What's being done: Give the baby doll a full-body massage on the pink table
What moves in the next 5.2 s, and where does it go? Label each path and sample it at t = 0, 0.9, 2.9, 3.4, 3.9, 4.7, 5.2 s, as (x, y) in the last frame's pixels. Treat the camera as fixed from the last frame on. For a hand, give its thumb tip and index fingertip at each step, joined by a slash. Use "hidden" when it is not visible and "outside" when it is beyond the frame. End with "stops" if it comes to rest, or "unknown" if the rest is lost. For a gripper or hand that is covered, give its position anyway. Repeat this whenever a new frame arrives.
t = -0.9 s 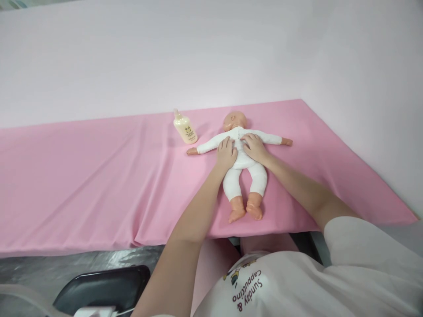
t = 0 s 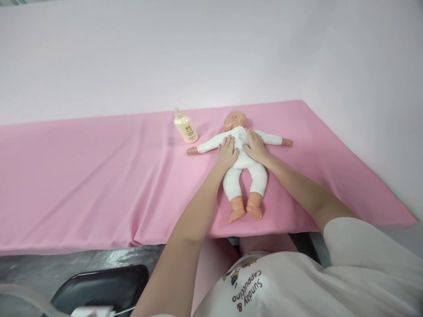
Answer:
left hand: (235, 149)/(235, 137) (228, 148)/(228, 143) (240, 162)/(239, 161) (240, 165)/(242, 161) (238, 154)/(236, 157) (229, 149)/(226, 148) (226, 141)/(229, 141)
right hand: (246, 145)/(244, 130) (249, 142)/(245, 138) (236, 165)/(238, 164) (236, 168)/(242, 164) (243, 147)/(246, 151) (250, 143)/(260, 130) (254, 134)/(247, 139)

